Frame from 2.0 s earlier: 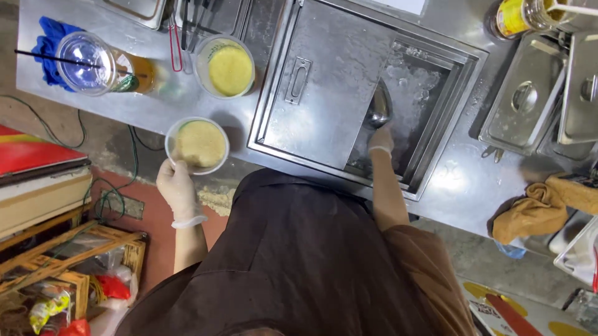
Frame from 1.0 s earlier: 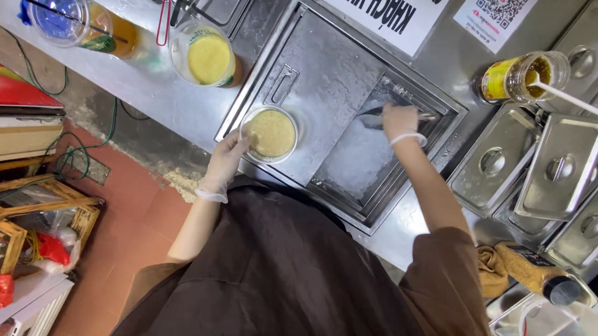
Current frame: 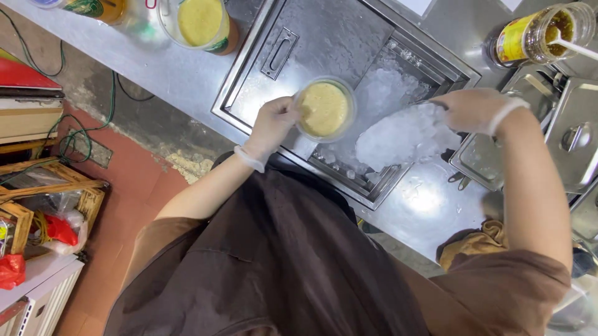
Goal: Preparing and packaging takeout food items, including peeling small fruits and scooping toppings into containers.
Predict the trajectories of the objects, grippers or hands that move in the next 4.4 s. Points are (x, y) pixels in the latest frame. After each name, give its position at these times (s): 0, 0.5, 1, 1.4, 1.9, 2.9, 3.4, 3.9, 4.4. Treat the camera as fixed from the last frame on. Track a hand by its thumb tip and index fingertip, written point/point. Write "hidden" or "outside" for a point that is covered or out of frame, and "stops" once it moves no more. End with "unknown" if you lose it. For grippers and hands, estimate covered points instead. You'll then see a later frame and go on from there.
plastic cup of tea with pale cream foam: (323, 110) (377, 126) (345, 73) (311, 47) (316, 40) stops
plastic cup of orange tea with yellow foam: (200, 21) (200, 21) (200, 21) (200, 21) (200, 21) (198, 63) (304, 136) (363, 138) (372, 145)
metal ice scoop: (411, 133) (463, 133) (377, 110) (383, 100) (378, 105) (378, 122) (391, 141) (435, 138) (481, 171)
left hand: (300, 111)/(290, 122) (358, 120)/(346, 127) (317, 77)/(309, 88) (286, 51)/(284, 63) (265, 69)/(279, 80) (170, 74)/(163, 80) (277, 136)/(266, 142) (347, 131)/(335, 134) (350, 136)/(339, 141)
right hand: (443, 116)/(427, 104) (508, 131)/(515, 138) (393, 106)/(395, 104) (398, 96)/(403, 92) (388, 102)/(390, 97) (375, 113)/(372, 112) (421, 122)/(420, 121) (474, 135)/(477, 133) (531, 176)/(545, 177)

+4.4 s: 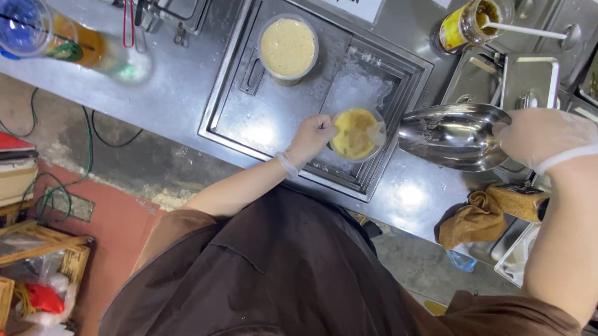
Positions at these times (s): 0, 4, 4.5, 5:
plastic cup of orange tea with yellow foam: (356, 133) (440, 203) stops
metal ice scoop: (456, 136) (339, 108) stops
left hand: (334, 129)/(325, 135) (442, 233)/(477, 226) (450, 236)/(490, 218) outside

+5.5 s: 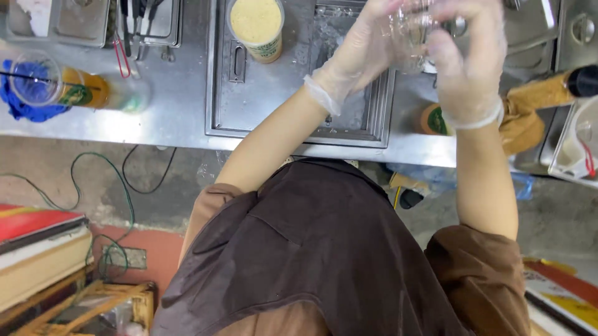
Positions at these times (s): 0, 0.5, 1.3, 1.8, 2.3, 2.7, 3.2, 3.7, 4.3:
plastic cup of orange tea with yellow foam: (435, 119) (435, 119) (435, 119) (435, 119) (478, 124) (437, 111) (430, 119) stops
clear plastic cup lid: (476, 111) (476, 111) (476, 111) (476, 111) (490, 121) (448, 110) (436, 117) stops
clear plastic cup lid: (406, 35) (305, 37) (261, 16) (263, 14) (278, 31) stops
clear plastic cup lid: (419, 34) (470, 119) (450, 170) (441, 158) (459, 142) stops
left hand: (403, 0)/(427, 3) (334, 56)/(334, 57) (274, 43)/outside (276, 43)/outside (462, 158)/(522, 104) (432, 147)/(480, 99) (368, 195)/(363, 195) (365, 238)/(358, 227) outside
right hand: (440, 35)/(446, 28) (520, 108)/(504, 111) (461, 188)/(463, 186) (459, 166)/(462, 171) (450, 169)/(461, 171) (462, 162)/(472, 163) (376, 228)/(378, 222) (361, 289)/(356, 293) outside

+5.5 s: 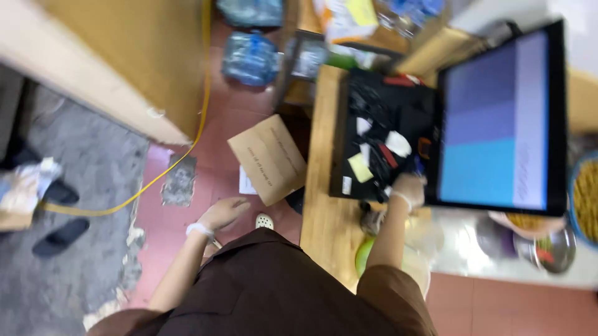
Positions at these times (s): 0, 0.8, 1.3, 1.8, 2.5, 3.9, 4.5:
blue and silver marker pen: (418, 168) outside outside outside outside outside outside
left hand: (247, 206)/(244, 200) outside outside outside outside outside outside
right hand: (409, 174)/(415, 179) outside outside outside outside outside outside

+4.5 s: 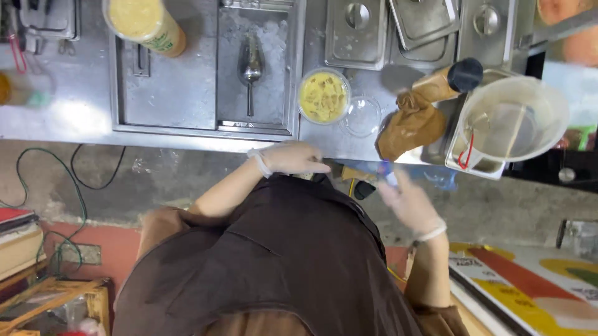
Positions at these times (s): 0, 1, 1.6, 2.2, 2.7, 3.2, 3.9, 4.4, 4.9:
plastic cup of orange tea with yellow foam: (324, 96) (202, 93) (108, 82) (47, 88) (47, 88) (47, 88) (47, 88) (47, 88) (69, 94)
clear plastic cup lid: (324, 95) (199, 91) (108, 80) (51, 87) (51, 87) (51, 87) (51, 87) (51, 87) (69, 92)
translucent plastic bag: hidden hidden hidden outside (149, 68) (178, 56) (201, 108) (142, 109) (145, 174)
left hand: (325, 169)/(315, 164) (216, 121)/(175, 53) (147, 95)/(72, 56) (87, 79)/(7, 22) (132, 30)/(142, 20) (81, 29)/outside (173, 98)/(188, 94) (133, 112)/(143, 104) (119, 182)/(105, 173)
right hand: (381, 185)/(377, 179) (274, 97)/(269, 62) unknown

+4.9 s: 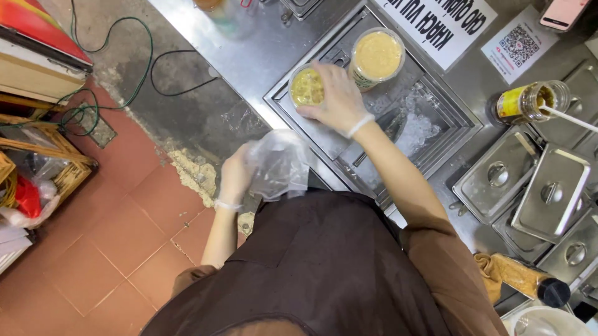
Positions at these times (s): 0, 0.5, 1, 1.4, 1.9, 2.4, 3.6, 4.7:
plastic cup of orange tea with yellow foam: (309, 89) (346, 116) (454, 238) (436, 238) (420, 213) stops
clear plastic cup lid: (309, 86) (359, 111) (468, 248) (444, 246) stops
translucent plastic bag: (278, 165) (294, 136) (400, 213) (405, 215) (409, 246) stops
left hand: (260, 157)/(255, 142) (283, 137)/(274, 113) (415, 202)/(407, 208) (410, 201)/(411, 194) (343, 234)/(348, 233) outside outside (399, 226)/(403, 206)
right hand: (301, 111)/(315, 73) (345, 139)/(381, 76) (433, 239)/(501, 246) (433, 245)/(479, 271) (424, 288)/(437, 301) outside outside (406, 316)/(408, 306)

